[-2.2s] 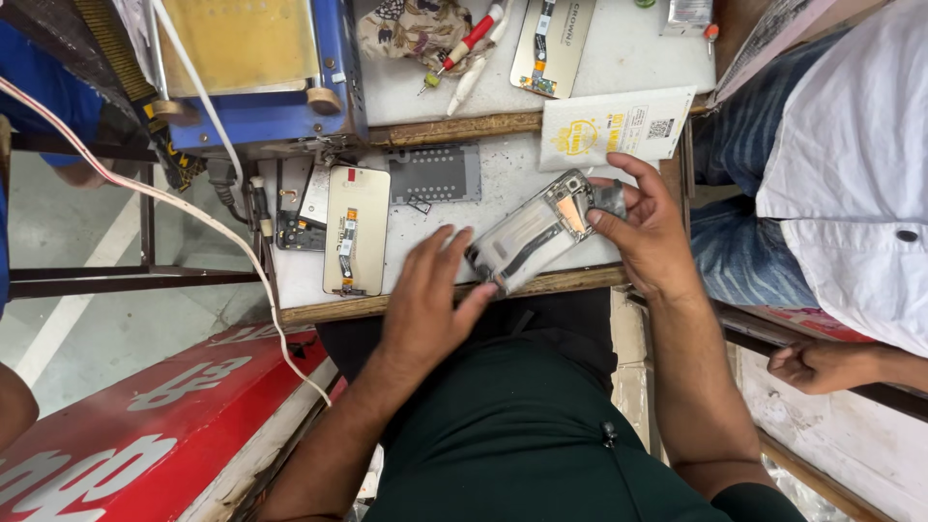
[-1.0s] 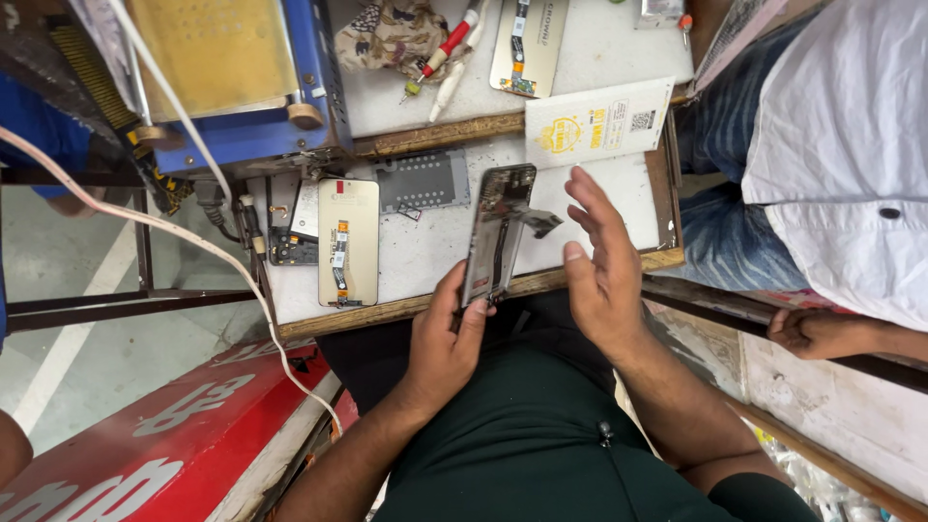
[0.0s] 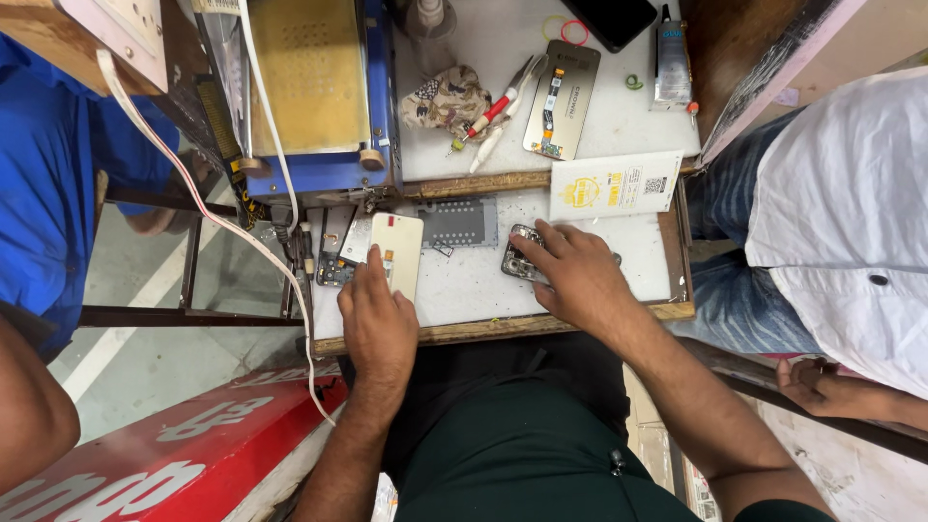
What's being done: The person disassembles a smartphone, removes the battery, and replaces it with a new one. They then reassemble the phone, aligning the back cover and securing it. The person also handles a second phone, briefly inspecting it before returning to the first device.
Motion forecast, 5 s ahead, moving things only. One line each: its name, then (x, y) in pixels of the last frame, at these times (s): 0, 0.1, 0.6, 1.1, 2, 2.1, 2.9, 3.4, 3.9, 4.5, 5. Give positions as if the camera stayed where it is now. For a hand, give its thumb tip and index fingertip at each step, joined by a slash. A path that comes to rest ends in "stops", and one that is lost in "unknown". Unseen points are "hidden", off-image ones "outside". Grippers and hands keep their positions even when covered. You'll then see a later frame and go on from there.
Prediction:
opened smartphone chassis: (551, 258) (550, 258) (574, 258) stops
gold-backed display panel with flex cable: (396, 255) (398, 254) (398, 269) (483, 323) (500, 310) (500, 309) (496, 314) (504, 317) (490, 306) (436, 299) (432, 282)
small red sticker tab: (390, 220) (394, 218) (400, 220) (463, 275) (495, 262) (497, 263) (502, 259) (508, 261) hidden hidden hidden
left hand: (406, 297)/(374, 248) (400, 291)/(371, 245) (400, 286)/(365, 235) (463, 338)/(464, 293) (477, 328)/(501, 294) (483, 333)/(497, 293) (478, 331)/(494, 293) (488, 337)/(500, 297) (468, 324)/(492, 292) (406, 314)/(449, 282) (406, 300)/(443, 266)
right hand: (538, 288)/(512, 234) (533, 288)/(512, 241) (499, 303)/(491, 287) (506, 288)/(500, 257) (505, 273)/(524, 233) (500, 275)/(517, 235) (504, 267)/(520, 245) (507, 271)/(525, 245) (536, 234)/(532, 217) (646, 109)/(642, 71) (678, 137)/(662, 67)

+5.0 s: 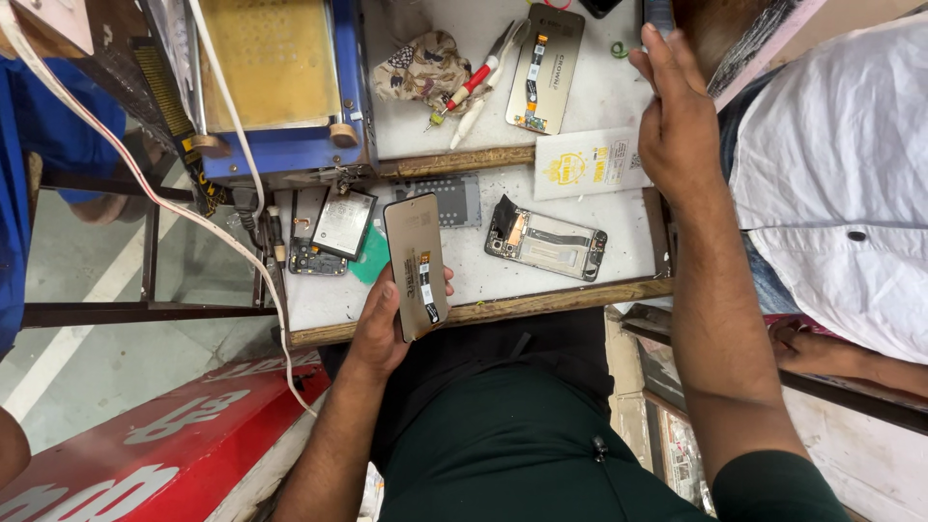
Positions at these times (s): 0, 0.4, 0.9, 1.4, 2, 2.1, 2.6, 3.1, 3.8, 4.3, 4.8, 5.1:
opened smartphone chassis: (547, 242) (547, 242) (525, 237) (591, 230) (562, 263) (564, 269) (574, 303) (563, 264) (539, 260) (533, 268) stops
gold-backed display panel with flex cable: (416, 267) (420, 268) (421, 269) (418, 280) (422, 288) (419, 285) (404, 286) (405, 304) (475, 307) (513, 281) stops
left hand: (389, 286)/(427, 249) (390, 287)/(435, 250) (389, 288)/(433, 249) (391, 310)/(439, 261) (391, 313)/(441, 269) (385, 308)/(443, 270) (370, 314)/(433, 270) (435, 374)/(393, 292) (497, 355)/(444, 284) (530, 339)/(487, 268) (532, 339)/(501, 269) (525, 332)/(499, 267)
right hand: (667, 107)/(650, 32) (615, 151)/(613, 112) (517, 263)/(506, 199) (646, 192)/(614, 139) (622, 233)/(599, 175) (629, 237)/(603, 176) (662, 252)/(609, 181) (640, 272)/(629, 172) (572, 297)/(574, 217) (555, 310)/(558, 220) (544, 305)/(542, 224) (546, 306)/(551, 214)

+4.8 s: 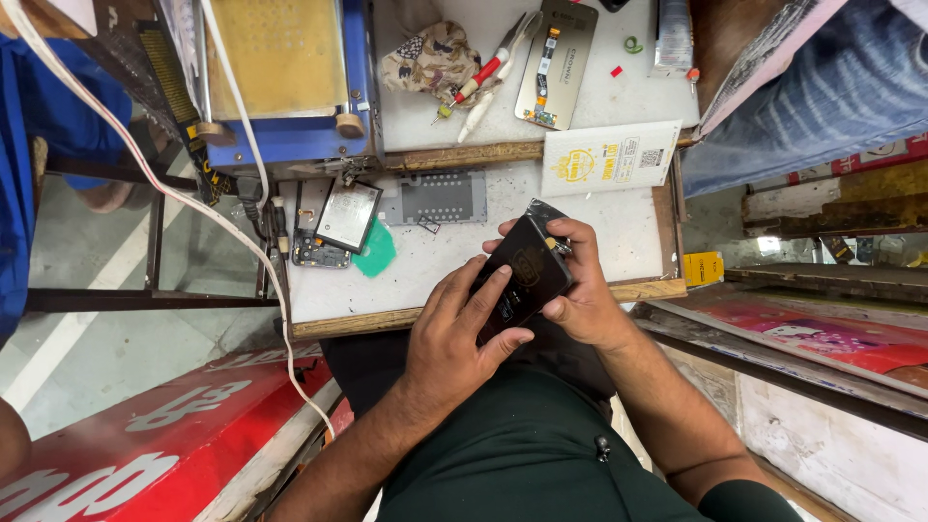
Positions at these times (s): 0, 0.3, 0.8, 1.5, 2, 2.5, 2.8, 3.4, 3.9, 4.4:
opened smartphone chassis: (536, 261) (533, 263) (517, 254) (507, 235) (533, 233) (522, 227) (514, 233) (510, 243) stops
gold-backed display panel with flex cable: (516, 278) (512, 277) (514, 248) (507, 230) hidden hidden hidden hidden hidden hidden
left hand: (533, 339)/(504, 268) (527, 333)/(502, 266) (494, 296)/(456, 236) (470, 276)/(461, 256) (512, 297)/(512, 265) (453, 262)/(450, 251) (463, 254)/(463, 237) (488, 226)/(485, 216) (486, 224)/(484, 213) (474, 238)/(486, 214)
right hand: (547, 306)/(547, 224) (549, 307)/(556, 214) (558, 235)/(565, 194) (550, 217)/(546, 192) (588, 181)/(526, 167) (571, 173)/(505, 158) (559, 179)/(507, 159) (546, 193)/(493, 178) (544, 194)/(475, 190) (542, 193)/(475, 188)

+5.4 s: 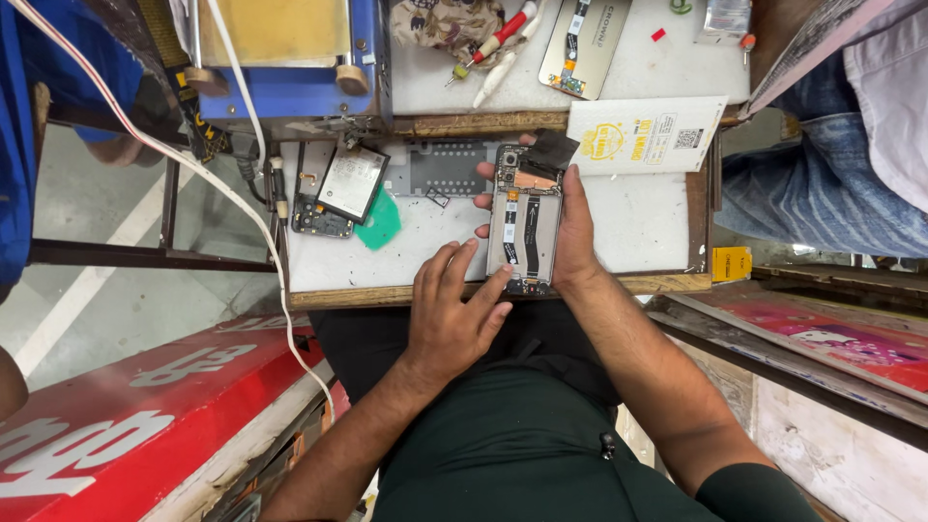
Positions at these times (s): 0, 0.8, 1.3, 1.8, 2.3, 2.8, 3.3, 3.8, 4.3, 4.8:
flat phone battery, silver and black: (352, 181) (352, 181) (352, 181) (352, 181) (352, 181) (362, 180) (367, 188) (368, 192) (418, 230) (440, 250)
left hand: (507, 304)/(506, 267) (530, 279)/(507, 226) (519, 255)/(511, 203) (503, 224)/(475, 185) (453, 190)/(432, 160) (379, 205)/(342, 154) (388, 214)/(358, 177) (382, 223)/(355, 183) (404, 240)/(395, 233) (462, 268)/(446, 213)
right hand: (579, 162)/(520, 137) (577, 169)/(519, 144) (572, 164)/(515, 144) (566, 173)/(508, 156) (536, 221)/(528, 142) (577, 171)/(537, 133) (569, 170)/(530, 134) stops

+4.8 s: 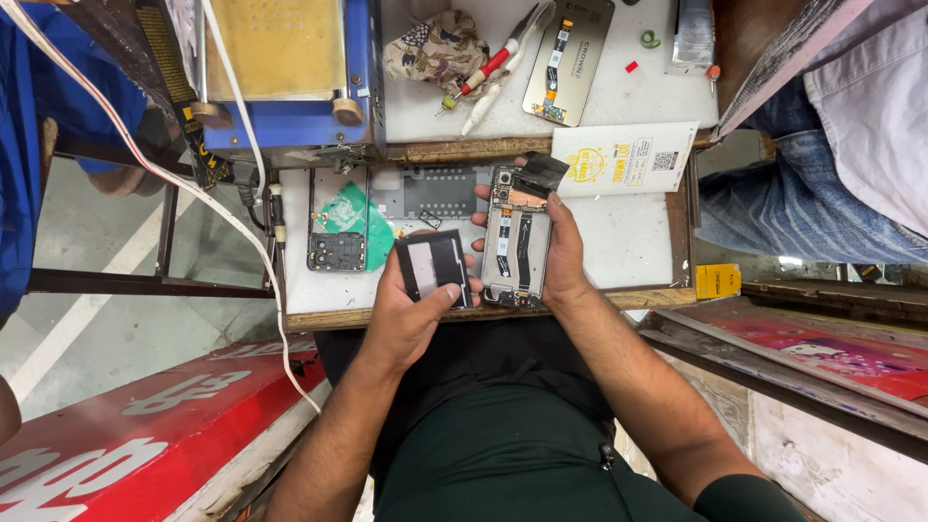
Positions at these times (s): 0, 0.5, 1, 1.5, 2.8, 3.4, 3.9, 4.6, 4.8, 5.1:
flat phone battery, silver and black: (434, 270) (427, 268) (439, 307) (435, 291) (443, 224) (435, 244) (500, 238) (501, 239) (500, 238) (509, 237)
left hand: (455, 287)/(440, 235) (400, 265)/(419, 224) (393, 286)/(444, 265) (408, 298)/(444, 252) (457, 250)/(454, 211) (453, 252)/(439, 212) (527, 258)/(516, 216) (528, 259)/(525, 222) (527, 257)/(525, 222) (532, 256)/(533, 219)
right hand: (557, 191)/(516, 160) (558, 192)/(517, 161) (557, 192)/(516, 161) (560, 191)/(518, 160) (544, 197)/(475, 199) (552, 193)/(478, 198) (565, 195)/(516, 157) (562, 205)/(512, 163) (568, 207)/(511, 163) (569, 199)/(514, 161)

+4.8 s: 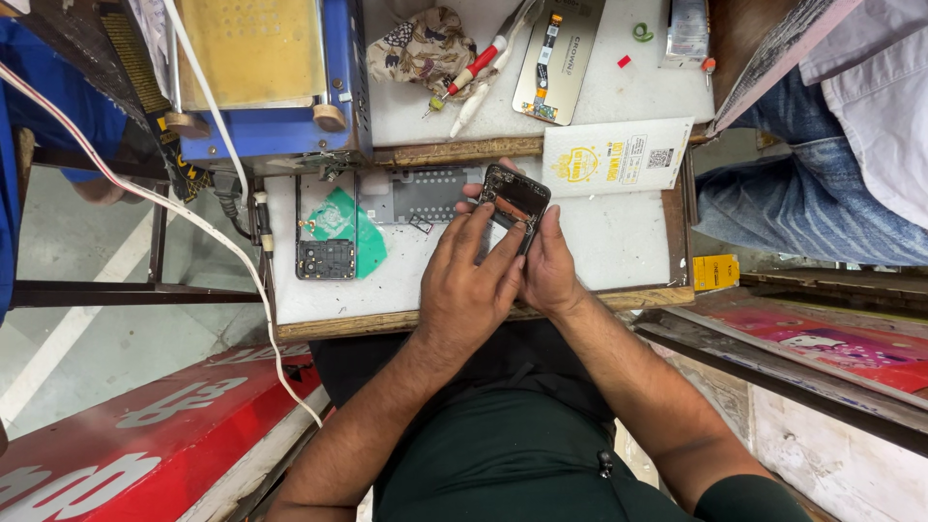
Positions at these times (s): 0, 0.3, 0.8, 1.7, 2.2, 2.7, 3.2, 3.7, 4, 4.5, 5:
opened smartphone chassis: (502, 226) (507, 222) (510, 216) (509, 225) (507, 230) (508, 228) (508, 250) (509, 251) (504, 255) stops
flat phone battery, silver and black: (493, 241) (502, 240) (504, 233) (501, 241) (500, 244) (427, 226) (435, 221) (436, 227) (436, 237) (436, 239) (433, 247)
left hand: (521, 260)/(518, 224) (526, 258)/(525, 220) (532, 256)/(518, 223) (505, 296)/(495, 244) (497, 295)/(489, 242) (375, 241)/(417, 221) (399, 234)/(411, 208) (384, 217)/(367, 192) (402, 207)/(406, 215) (427, 230)/(423, 221) (396, 235)/(433, 223)
right hand: (561, 208)/(502, 163) (562, 199)/(506, 161) (566, 189)/(510, 155) (573, 188)/(520, 152) (561, 191)/(511, 157) (561, 183)/(505, 159) (563, 188)/(475, 193) (564, 190)/(471, 197) (557, 196)/(457, 209) (552, 205)/(452, 214) (552, 203)/(458, 210)

